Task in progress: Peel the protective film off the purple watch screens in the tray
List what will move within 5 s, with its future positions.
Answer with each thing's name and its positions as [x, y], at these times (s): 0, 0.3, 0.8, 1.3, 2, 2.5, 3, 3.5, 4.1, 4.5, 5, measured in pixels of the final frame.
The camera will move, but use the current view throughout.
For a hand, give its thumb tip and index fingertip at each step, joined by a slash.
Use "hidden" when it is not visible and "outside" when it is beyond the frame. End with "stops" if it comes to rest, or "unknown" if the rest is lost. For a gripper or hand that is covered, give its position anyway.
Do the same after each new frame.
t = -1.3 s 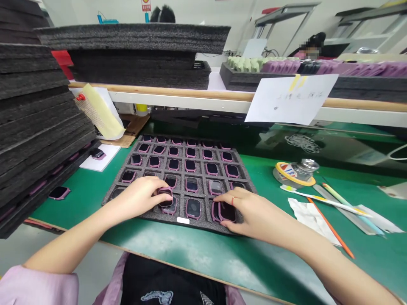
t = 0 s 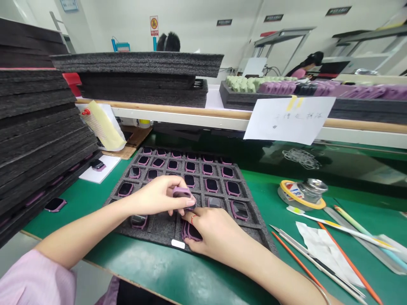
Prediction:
stack of purple watch cases: [188, 213] [188, 217] [191, 203] [200, 210] [198, 212] [187, 210] [184, 215] [184, 217] [190, 222] [186, 222] [183, 221]
orange plastic pry stick: [298, 260] [298, 260] [298, 260] [298, 260] [298, 260] [298, 260] [288, 246] [348, 185] [312, 173] [207, 201] [207, 207]
left hand: [195, 203]/[188, 200] [193, 180]/[191, 192] [188, 179]/[204, 196] [199, 204]/[202, 199] [212, 234]/[202, 193] [205, 227]/[195, 200] [202, 231]/[194, 195] [200, 233]/[194, 210] [201, 243]/[196, 214] [201, 244]/[190, 219] [200, 240]/[190, 219]
right hand: [188, 236]/[185, 222] [190, 236]/[190, 227] [185, 209]/[186, 182] [188, 214]/[192, 177] [185, 213]/[190, 183] [179, 228]/[187, 183] [307, 256]/[302, 260] [334, 181]/[334, 182] [275, 172]/[276, 178] [184, 206]/[187, 216] [183, 212]/[183, 218]

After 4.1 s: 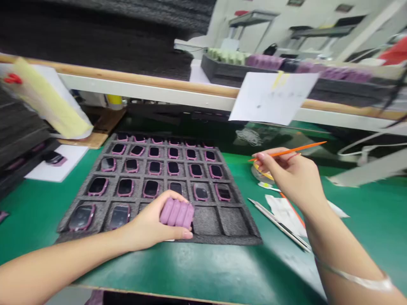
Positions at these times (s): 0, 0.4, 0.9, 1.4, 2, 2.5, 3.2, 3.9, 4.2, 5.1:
stack of purple watch cases: [177, 213] [170, 214] [167, 213] [166, 211] [168, 211] [173, 212] [177, 214] [177, 217] [177, 215] [188, 211]
orange plastic pry stick: [289, 152] [197, 193] [197, 199] [199, 199] [198, 196] [249, 186] [255, 249] [255, 249] [255, 249] hidden
white cleaning cloth: [286, 214] [286, 214] [286, 214] [286, 214] [286, 214] [282, 208] [277, 200] [185, 198] [248, 202] [266, 214]
left hand: [191, 237]/[183, 206] [192, 239]/[177, 212] [190, 234]/[177, 212] [189, 232]/[180, 210] [190, 231]/[178, 211] [188, 232]/[180, 205] [191, 234]/[183, 207] [192, 240]/[185, 204] [193, 237]/[182, 203] [197, 238]/[195, 194]
right hand: [256, 153]/[255, 159] [171, 202]/[175, 213] [170, 208]/[171, 216] [170, 206]/[172, 216] [170, 207]/[173, 217] [233, 187]/[248, 208] [275, 196]/[284, 203] [177, 195]/[179, 198] [229, 189]/[231, 180] [172, 225]/[184, 168]

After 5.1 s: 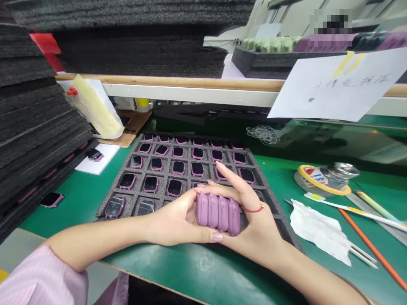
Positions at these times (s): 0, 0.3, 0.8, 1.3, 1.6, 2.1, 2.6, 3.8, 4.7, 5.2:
stack of purple watch cases: [218, 213] [217, 214] [212, 216] [217, 221] [215, 223] [204, 216] [214, 216] [214, 214] [206, 220] [198, 207]
orange plastic pry stick: [371, 246] [371, 246] [371, 246] [371, 246] [371, 246] [371, 246] [371, 246] [371, 246] [371, 246] [383, 244]
left hand: [228, 243]/[224, 196] [230, 246]/[228, 204] [235, 245]/[226, 210] [230, 232]/[227, 207] [238, 247]/[233, 208] [230, 244]/[216, 199] [219, 235]/[228, 190] [217, 216]/[215, 192] [231, 250]/[214, 194] [219, 228]/[205, 193]
right hand: [199, 224]/[214, 166] [198, 226]/[211, 175] [195, 224]/[211, 171] [197, 229]/[218, 173] [196, 231]/[219, 178] [237, 192]/[217, 162] [190, 233]/[205, 165] [199, 218]/[222, 169] [196, 230]/[219, 178] [276, 200]/[269, 187]

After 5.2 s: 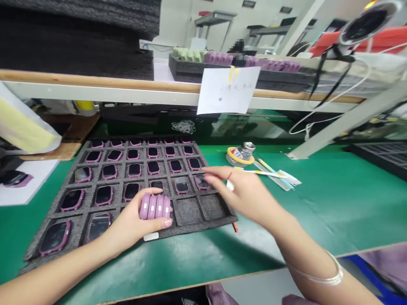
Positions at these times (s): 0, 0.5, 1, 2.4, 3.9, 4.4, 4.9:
stack of purple watch cases: [155, 208] [158, 211] [159, 212] [159, 215] stops
orange plastic pry stick: [266, 193] [273, 190] [283, 141] [186, 204] [195, 211] [197, 212] [200, 214]
left hand: [173, 221]/[161, 191] [175, 223]/[166, 202] [176, 225]/[168, 204] [179, 231]/[169, 212] stops
right hand: [211, 182]/[207, 173] [268, 188]/[262, 174] [267, 130]/[259, 144] [157, 215]/[161, 222] stops

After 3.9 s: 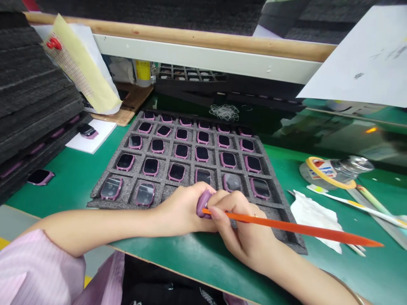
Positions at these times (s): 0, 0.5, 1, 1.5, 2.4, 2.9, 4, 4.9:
stack of purple watch cases: [204, 203] [204, 204] [204, 204] [205, 202] [204, 204] [203, 204] [213, 211] [210, 208]
orange plastic pry stick: [293, 228] [293, 229] [295, 233] [281, 224] [281, 213] [273, 213] [397, 210] [320, 223]
left hand: [229, 229]/[216, 206] [229, 229]/[215, 206] [229, 229]/[215, 206] [229, 230]/[215, 205] [228, 229]/[213, 207] [228, 229]/[211, 207] [230, 239]/[219, 202] [226, 228]/[217, 198]
right hand: [211, 207]/[215, 217] [210, 206]/[216, 216] [211, 207]/[218, 218] [208, 207]/[215, 219] [211, 206]/[216, 217] [210, 205]/[216, 217] [329, 201]/[329, 225] [335, 204]/[330, 201]

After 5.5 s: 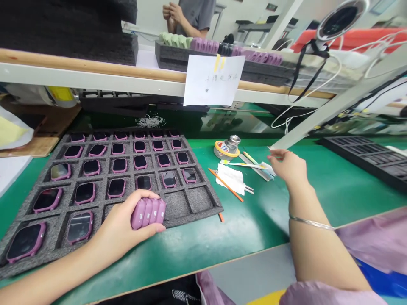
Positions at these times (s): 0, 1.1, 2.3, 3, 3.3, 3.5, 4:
small folded white wipe: [272, 153] [232, 139] [143, 209] [137, 220] [198, 166] [211, 178] [210, 184]
left hand: [161, 224]/[155, 200] [166, 233]/[157, 203] [161, 225]/[154, 209] [162, 226]/[154, 208] [165, 227]/[156, 204] stops
right hand: [261, 157]/[263, 157] [225, 139]/[231, 140] [141, 214]/[137, 221] [139, 215]/[137, 222] [192, 170]/[195, 165] [209, 174]/[215, 174] [230, 172]/[235, 176]

